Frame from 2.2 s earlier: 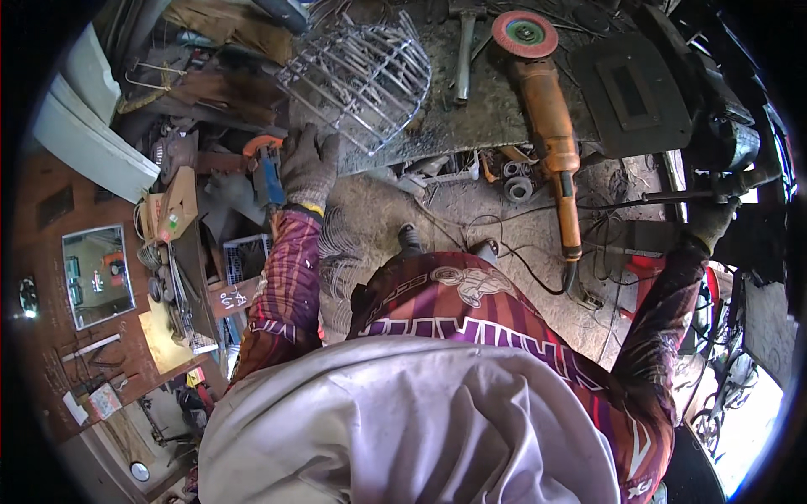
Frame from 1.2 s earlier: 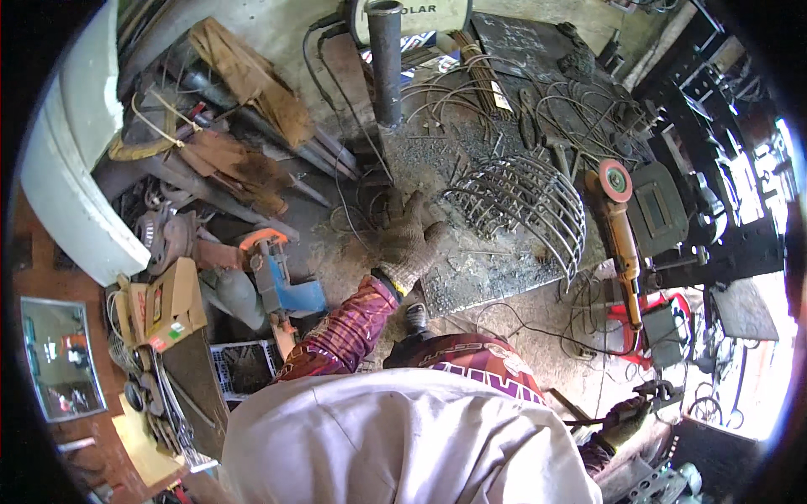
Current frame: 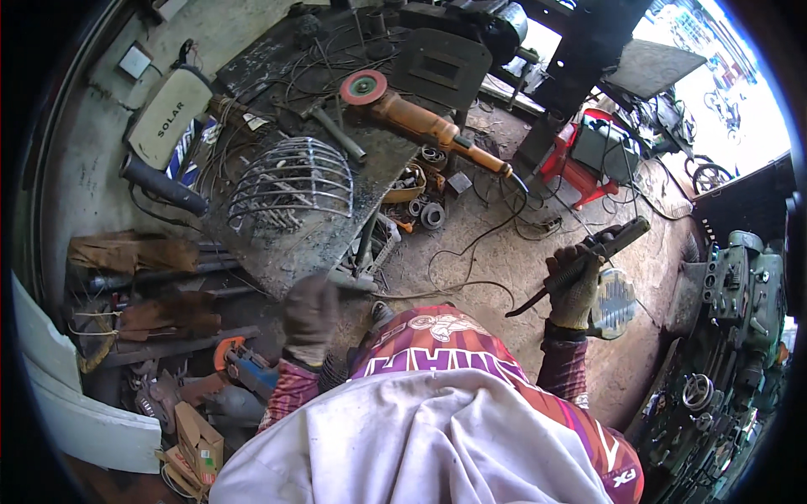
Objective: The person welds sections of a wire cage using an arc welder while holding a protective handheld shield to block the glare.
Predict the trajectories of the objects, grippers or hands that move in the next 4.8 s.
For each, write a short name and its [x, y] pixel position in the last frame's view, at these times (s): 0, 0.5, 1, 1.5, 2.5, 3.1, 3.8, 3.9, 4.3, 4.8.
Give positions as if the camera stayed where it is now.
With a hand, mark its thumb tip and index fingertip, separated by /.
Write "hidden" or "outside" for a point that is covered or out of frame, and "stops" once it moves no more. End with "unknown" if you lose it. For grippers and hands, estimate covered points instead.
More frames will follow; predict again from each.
handheld welding shield: [439, 69] [439, 69] [440, 87] [421, 78] [380, 313] [402, 222] [377, 242] [377, 242] [371, 245] [230, 351]
electrode holder with welding rod: [598, 253] [610, 219] [639, 197] [627, 178] [523, 162] [505, 165] [484, 169] [483, 168] [480, 177] [493, 175]
left hand: [328, 283]/[319, 269] [504, 129]/[493, 107] [424, 64]/[400, 58] [407, 61]/[398, 51] [376, 383]/[361, 365] [393, 293]/[354, 270] [362, 316]/[327, 301] [364, 314]/[319, 297] [353, 320]/[297, 304] [281, 392]/[246, 397]
right hand: [602, 256]/[581, 244] [617, 227]/[591, 212] [641, 207]/[615, 196] [634, 191]/[610, 185] [528, 199]/[522, 189] [484, 216]/[476, 210] [472, 209]/[475, 195] [472, 209]/[480, 196] [473, 212]/[478, 195] [502, 218]/[490, 201]

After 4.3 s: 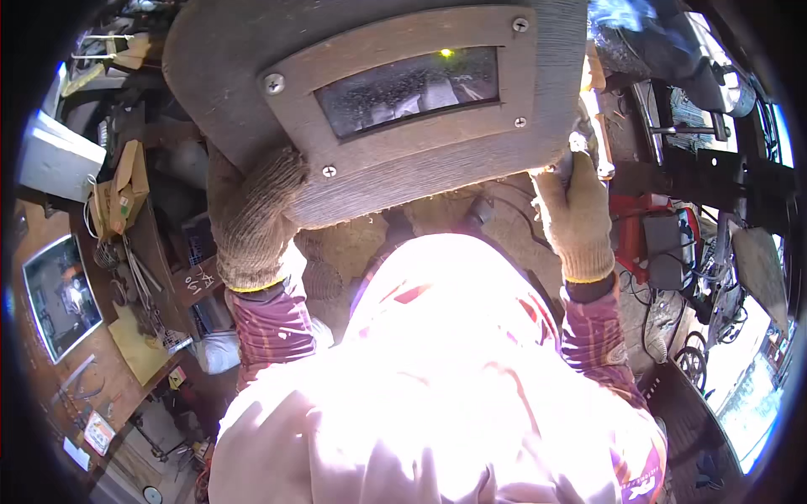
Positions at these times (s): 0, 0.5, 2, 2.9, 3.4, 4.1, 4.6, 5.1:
handheld welding shield: [388, 94] [150, 125] [297, 86] [372, 95] [359, 91] [155, 96] [192, 81] [359, 89]
electrode holder with welding rod: [576, 145] [589, 158] [552, 142] [529, 195] [584, 149] [559, 139] [550, 132] [542, 174]
left hand: [279, 169]/[243, 106] [165, 201]/[122, 194] [159, 191]/[174, 129] [200, 195]/[186, 133] [199, 184]/[202, 121] [138, 197]/[99, 185] [152, 185]/[111, 178] [192, 192]/[189, 126]
right hand: [534, 167]/[555, 158] [555, 205]/[559, 174] [530, 195]/[531, 177] [533, 195]/[541, 176] [557, 195]/[548, 165] [536, 192]/[532, 159] [531, 186]/[526, 164] [535, 188]/[526, 169]

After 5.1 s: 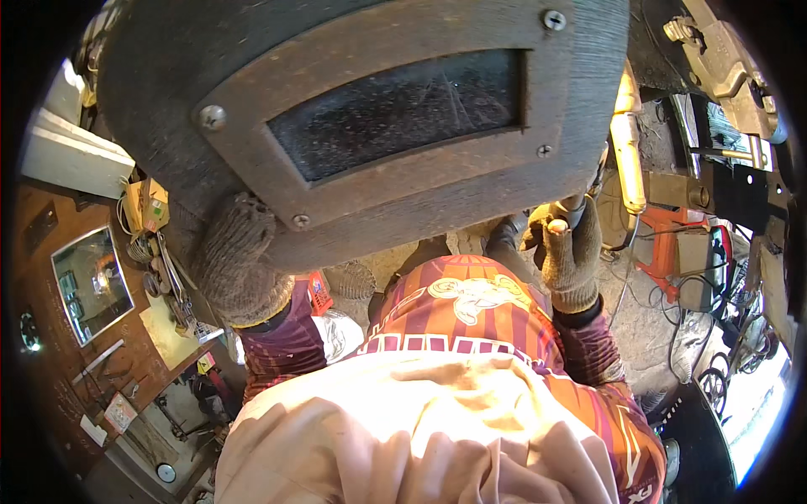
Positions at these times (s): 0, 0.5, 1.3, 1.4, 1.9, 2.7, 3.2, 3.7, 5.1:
handheld welding shield: [376, 116] [284, 103] [173, 106] [163, 107] [204, 92] [378, 109] [402, 121] [408, 122] [159, 106]
electrode holder with welding rod: [567, 208] [565, 210] [591, 168] [591, 165] [581, 156] [565, 200] [537, 224] [543, 226] [595, 151]
right hand: [557, 226]/[552, 199] [553, 226]/[554, 195] [568, 222]/[564, 179] [566, 223]/[563, 180] [556, 213]/[555, 180] [552, 209]/[552, 182] [560, 205]/[554, 192] [552, 208]/[558, 182] [574, 204]/[563, 169]

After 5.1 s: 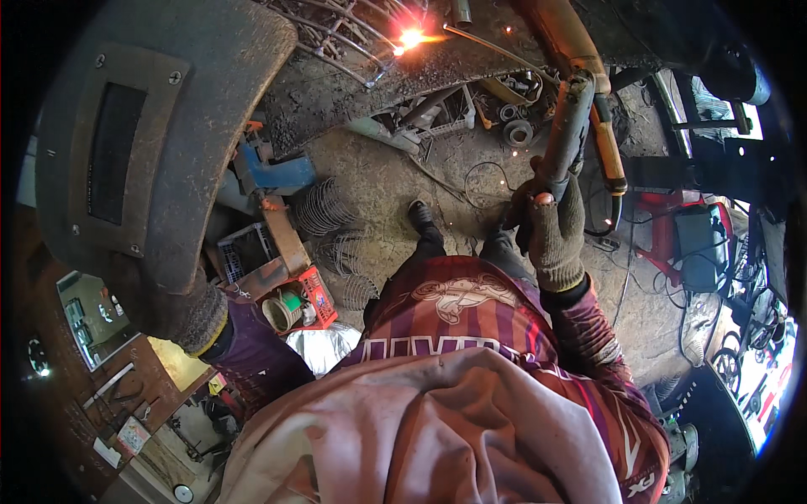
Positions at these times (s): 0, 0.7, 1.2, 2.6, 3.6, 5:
handheld welding shield: [149, 139] [167, 138] [179, 136] [149, 151] [178, 134] [500, 184]
electrode holder with welding rod: [565, 139] [545, 160] [541, 160] [556, 155] [579, 160] [653, 142]
left hand: [153, 238]/[116, 234] [169, 229]/[130, 227] [172, 223]/[131, 224] [165, 240]/[128, 248] [151, 240]/[142, 228] [194, 51]/[209, 46]
right hand: [546, 193]/[537, 161] [524, 224]/[520, 180] [519, 227]/[521, 182] [545, 218]/[533, 173] [554, 218]/[552, 178] [615, 172]/[611, 152]

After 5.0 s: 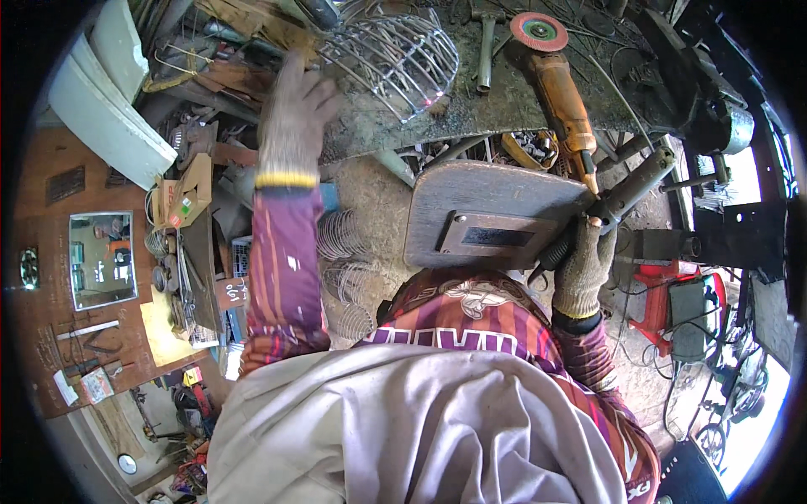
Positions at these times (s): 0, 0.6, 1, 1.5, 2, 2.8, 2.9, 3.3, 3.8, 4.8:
domed wire cage: [392, 62] [375, 46] [374, 65] [387, 86] [391, 78] [391, 78] [391, 78] [391, 78] [391, 78] [390, 45]
handheld welding shield: [494, 219] [477, 222] [480, 226] [477, 229] [475, 234] [463, 223] [463, 223] [416, 200] [449, 189] [482, 217]
electrode holder with welding rod: [627, 192] [618, 204] [622, 201] [616, 202] [613, 204] [602, 192] [604, 192] [589, 189] [607, 192] [622, 200]
left hand: [290, 57]/[296, 57] [299, 35]/[316, 36] [308, 67]/[329, 59] [329, 82]/[341, 70] [348, 176]/[355, 162] [411, 232]/[411, 191] [416, 239]/[421, 207] [371, 204]/[374, 185] [405, 203]/[408, 179] [335, 28]/[349, 29]
right hand: [590, 216]/[591, 202] [575, 226]/[581, 212] [585, 227]/[589, 210] [572, 230]/[582, 213] [568, 234]/[577, 220] [556, 221]/[561, 212] [556, 223]/[562, 214] [547, 219]/[556, 205] [571, 217]/[572, 196] [577, 215]/[589, 201]

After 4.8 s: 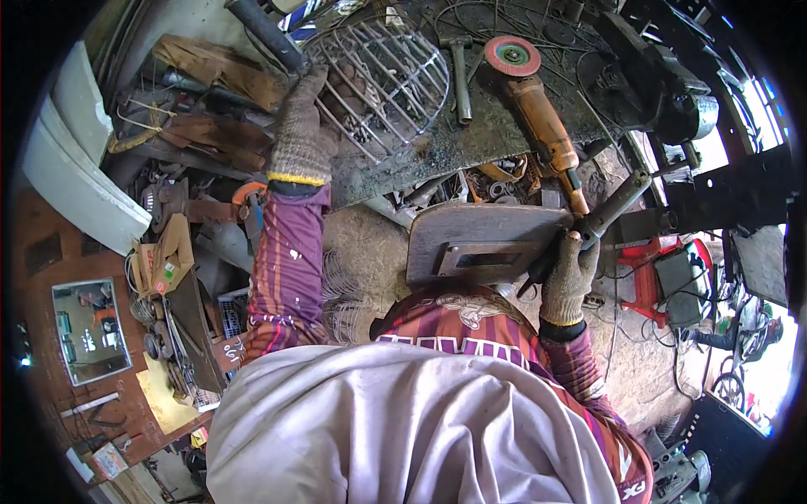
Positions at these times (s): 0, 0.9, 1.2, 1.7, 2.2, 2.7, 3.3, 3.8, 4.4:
domed wire cage: [378, 86] [362, 76] [369, 63] [366, 32] [373, 74] [378, 73] [384, 78] [379, 85] [372, 102]
handheld welding shield: [485, 246] [447, 262] [445, 273] [456, 263] [466, 255] [454, 256] [444, 260] [453, 261] [454, 258]
electrode holder with welding rod: [612, 208] [587, 243] [584, 272] [597, 248] [603, 238] [594, 238] [581, 234] [589, 238] [590, 242]
left hand: [318, 71]/[331, 70] [296, 30]/[310, 33] [300, 13]/[314, 17] [296, 7]/[309, 12] [319, 36]/[328, 43] [321, 39]/[330, 46] [324, 41]/[333, 48] [313, 56]/[326, 62] [248, 106]/[265, 93]
right hand: [574, 229]/[581, 213] [540, 263]/[551, 248] [530, 286]/[545, 270] [549, 266]/[559, 249] [557, 258]/[568, 242] [546, 258]/[558, 242] [534, 253]/[547, 238] [542, 259]/[554, 245] [545, 261]/[554, 245]

